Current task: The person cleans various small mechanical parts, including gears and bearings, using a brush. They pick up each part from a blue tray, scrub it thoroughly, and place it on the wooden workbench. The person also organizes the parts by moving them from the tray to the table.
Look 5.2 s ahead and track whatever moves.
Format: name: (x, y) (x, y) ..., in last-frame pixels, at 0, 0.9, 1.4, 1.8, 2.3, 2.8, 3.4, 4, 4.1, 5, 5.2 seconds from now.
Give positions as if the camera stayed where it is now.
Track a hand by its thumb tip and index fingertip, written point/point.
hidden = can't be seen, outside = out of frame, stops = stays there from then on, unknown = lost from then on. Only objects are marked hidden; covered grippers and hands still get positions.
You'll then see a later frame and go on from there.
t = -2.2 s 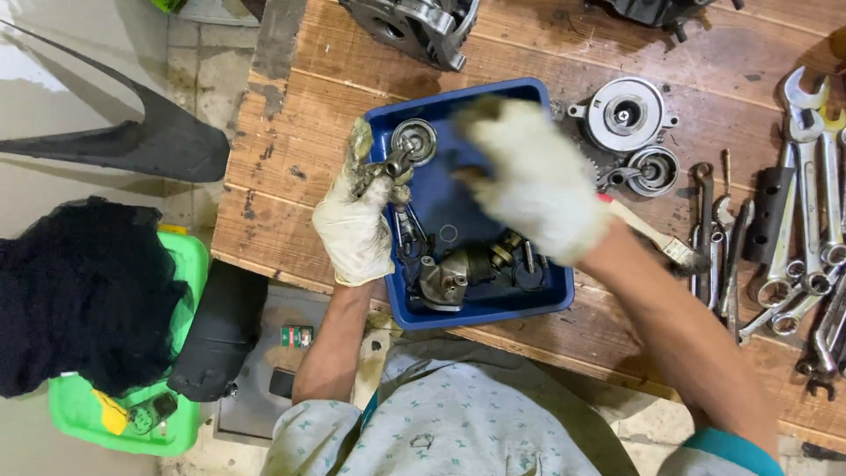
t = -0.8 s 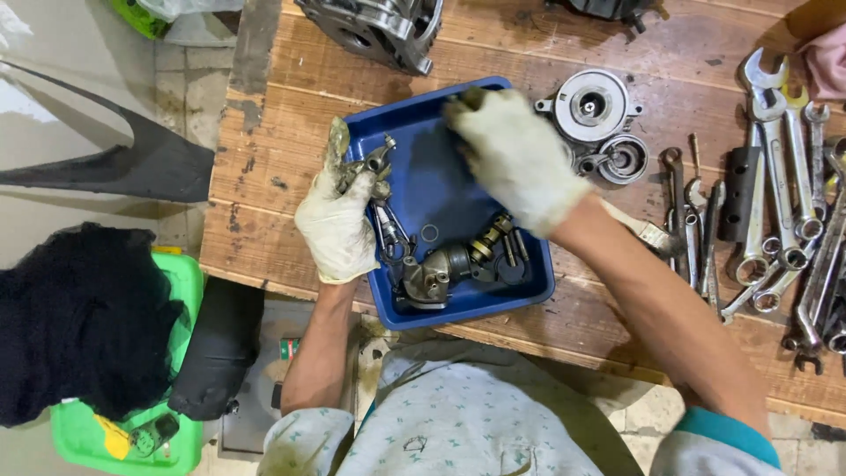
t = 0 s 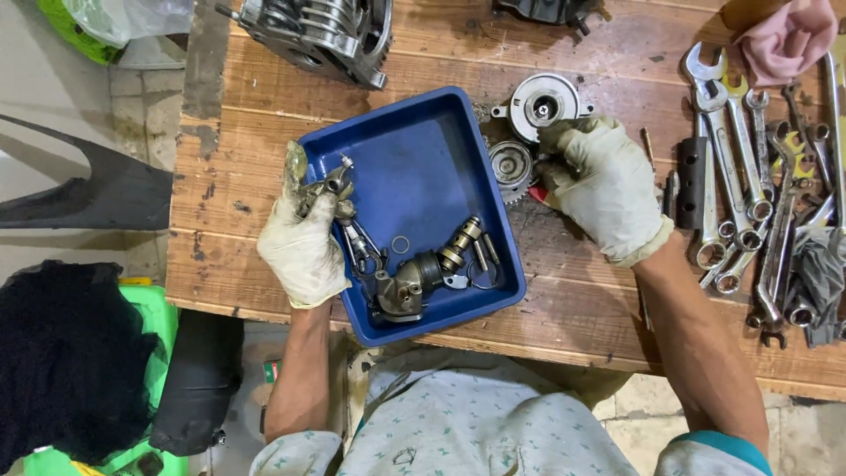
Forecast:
dark intake elbow pipe: (408, 284) (408, 284) (393, 286) (632, 57) (617, 87) (625, 93) stops
camshaft with bearing: (460, 243) (460, 243) (460, 243) (460, 243) (460, 243) (460, 243) (448, 242) (575, 151) (624, 123) (591, 120) (592, 118)
left hand: (335, 193)/(296, 169) (328, 197)/(309, 189) (325, 194)/(298, 166) (324, 194)/(286, 158) (327, 194)/(285, 159) (333, 188)/(296, 164) (323, 193)/(286, 163) (329, 190)/(287, 155) (330, 190)/(287, 155) (327, 196)/(286, 158) (328, 196)/(294, 166)
right hand: (543, 166)/(540, 138) (420, 275)/(385, 244) (418, 297)/(387, 254) (615, 95)/(624, 60) (609, 98)/(634, 100) (536, 191)/(531, 175) (461, 246)/(448, 213) (570, 184)/(565, 131) (622, 147)/(612, 101) (606, 157)/(581, 98) (496, 253)/(463, 224)

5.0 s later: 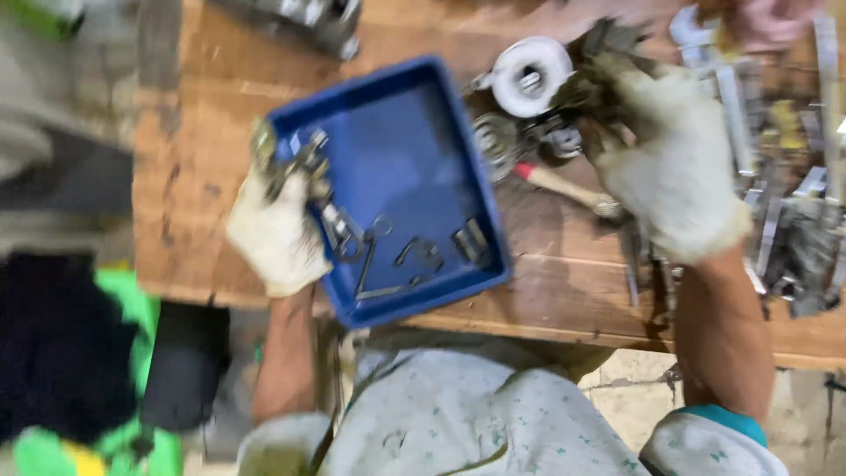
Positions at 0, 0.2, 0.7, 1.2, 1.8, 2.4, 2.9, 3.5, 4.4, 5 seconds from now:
spark plug: (336, 225) (336, 225) (336, 225) (363, 221) (402, 194) (467, 153) (516, 122) stops
left hand: (304, 172)/(258, 132) (305, 173)/(266, 140) (299, 171)/(259, 144) (288, 168)/(255, 143) (282, 166)/(244, 136) (289, 162)/(248, 131) (290, 170)/(248, 141) (289, 171)/(254, 146) (287, 161)/(258, 136) (288, 160)/(249, 130)
right hand: (597, 129)/(571, 63) (482, 231)/(448, 201) (392, 230)/(347, 222) (374, 204)/(356, 205) (432, 187)/(429, 183) (521, 137)/(537, 97) (479, 199)/(464, 161) (384, 283)/(349, 257) (386, 264)/(397, 253) (399, 255)/(410, 259)

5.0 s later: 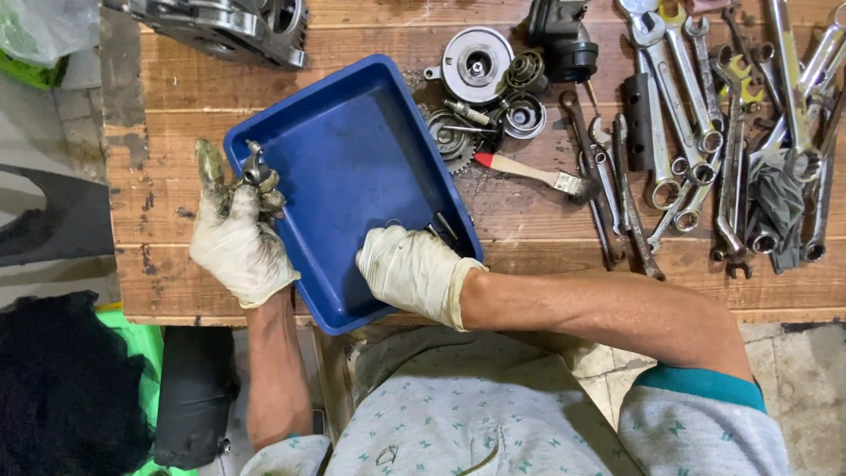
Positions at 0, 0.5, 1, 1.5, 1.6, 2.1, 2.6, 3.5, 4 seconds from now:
dark flat washer: hidden (546, 97) (538, 122) (532, 144) stops
right hand: (368, 257)/(382, 260) (538, 137)/(536, 105) (589, 102)/(559, 81) (472, 211)/(455, 179) (445, 241)/(426, 218) (412, 219)/(379, 210) (412, 238)/(393, 241) (467, 190)/(451, 163) (565, 112)/(533, 81)

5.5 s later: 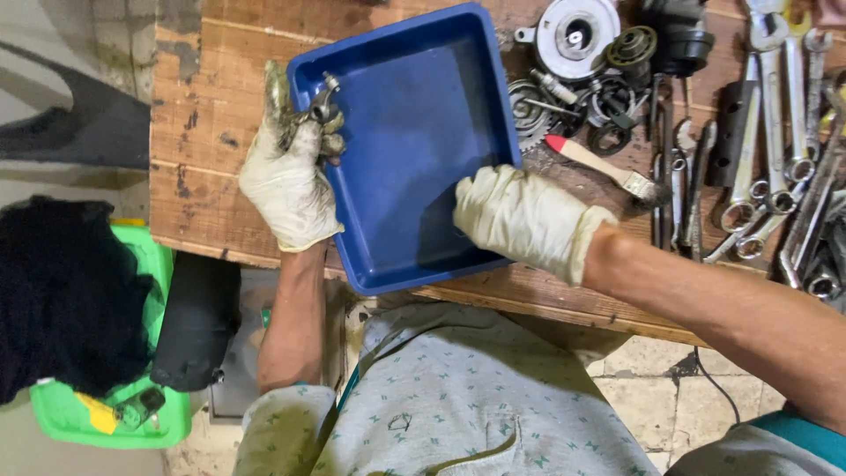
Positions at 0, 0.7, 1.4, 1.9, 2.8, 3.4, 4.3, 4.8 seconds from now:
blue plastic tray: (410, 148) (432, 134) (435, 134) (430, 134) (440, 136) (369, 164) (314, 177) (285, 157)
metal rocker arm: (321, 107) (353, 114) (360, 112) (357, 115) (353, 117) (256, 161) (245, 216) (214, 180)
left hand: (317, 120)/(266, 84) (348, 129)/(301, 83) (356, 127)/(329, 91) (349, 126)/(314, 94) (345, 133)/(328, 108) (254, 167)/(217, 141) (243, 218)/(182, 198) (222, 174)/(150, 149)
right hand: (495, 189)/(495, 215) (602, 108)/(594, 86) (655, 90)/(652, 54) (493, 194)/(494, 207) (620, 132)/(597, 98) (446, 221)/(467, 197) (419, 177)/(414, 136) (386, 141)/(385, 126)

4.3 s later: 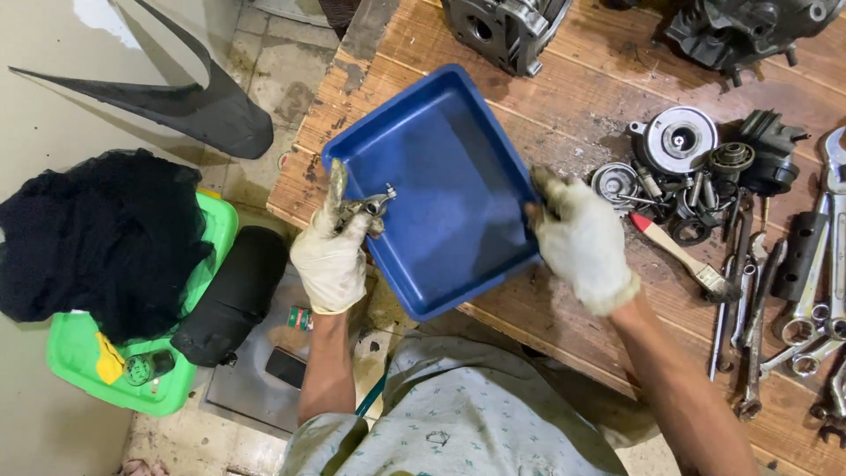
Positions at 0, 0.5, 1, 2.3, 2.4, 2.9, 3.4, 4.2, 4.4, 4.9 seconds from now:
blue plastic tray: (436, 192) (417, 171) (397, 153) (396, 140) stops
metal rocker arm: (371, 206) (364, 170) (357, 97) (653, 277) (651, 281) (635, 295) (623, 299) (635, 304) (634, 304) (638, 294)
red-tipped wooden brush: (683, 257) (683, 257) (683, 257) (683, 257) (688, 255) (827, 368) (726, 364) (813, 382) (769, 363) (754, 374)
left hand: (368, 208)/(332, 178) (370, 168)/(333, 133) (354, 101)/(345, 68) (658, 292)/(656, 278) (661, 296)/(656, 276) (643, 310)/(633, 285) (631, 314)/(628, 284) (636, 315)/(643, 288) (635, 315)/(642, 292) (648, 306)/(647, 285)
right hand: (527, 215)/(529, 182) (500, 180)/(499, 169) (435, 225)/(437, 223) (725, 302)/(754, 274) (719, 291)/(740, 268) (747, 325)/(775, 322) (721, 322)/(750, 317) (750, 326)/(787, 325) (739, 321)/(772, 318) (734, 316)/(752, 316)

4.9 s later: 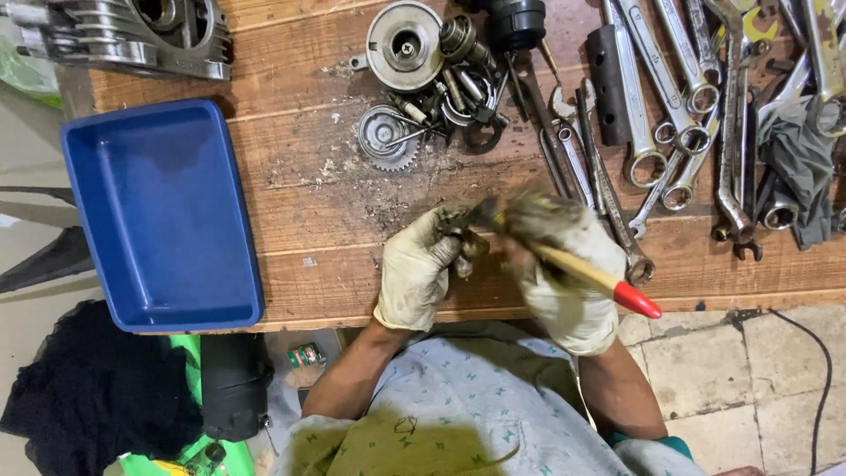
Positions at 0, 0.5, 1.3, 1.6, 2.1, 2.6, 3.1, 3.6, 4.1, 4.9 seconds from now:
metal rocker arm: (457, 227) (483, 226) (483, 222) (489, 231) (487, 228) (490, 232) (493, 237) (485, 239) (482, 246) (489, 239)
red-tipped wooden brush: (568, 263) (595, 251) (594, 245) (597, 238) (592, 267) (591, 273) (571, 281) (618, 269) (619, 263) (596, 256)
left hand: (469, 235)/(464, 212) (482, 231)/(491, 225) (478, 227)/(491, 212) (489, 236)/(499, 231) (487, 232)/(496, 239) (490, 239)/(497, 246) (488, 231)/(499, 237) (471, 236)/(487, 242) (467, 242)/(484, 249) (488, 258)/(490, 226)
right hand: (518, 218)/(534, 208) (541, 213)/(547, 213) (541, 212)/(564, 199) (549, 204)/(563, 192) (543, 207)/(563, 198) (550, 212)/(566, 200) (560, 228)/(571, 214) (562, 243)/(565, 233) (547, 241)/(558, 227) (542, 234)/(562, 223)

